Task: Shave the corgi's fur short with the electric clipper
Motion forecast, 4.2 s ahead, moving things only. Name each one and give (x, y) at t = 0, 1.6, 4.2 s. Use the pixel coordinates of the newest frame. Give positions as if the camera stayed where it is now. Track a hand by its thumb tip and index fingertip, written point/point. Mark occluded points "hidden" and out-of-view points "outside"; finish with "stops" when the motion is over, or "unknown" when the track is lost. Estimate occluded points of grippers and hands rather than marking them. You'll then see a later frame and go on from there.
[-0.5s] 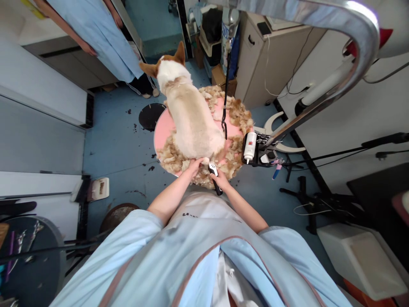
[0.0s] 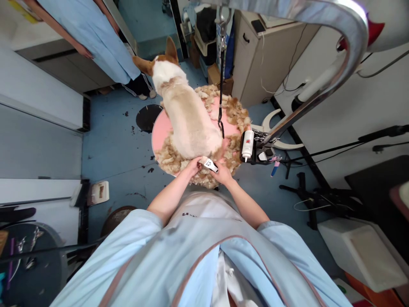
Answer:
black and white electric clipper: (211, 165) (216, 173) (230, 150)
right hand: (211, 172)/(212, 163) (212, 165)/(211, 166) (222, 150)/(225, 148)

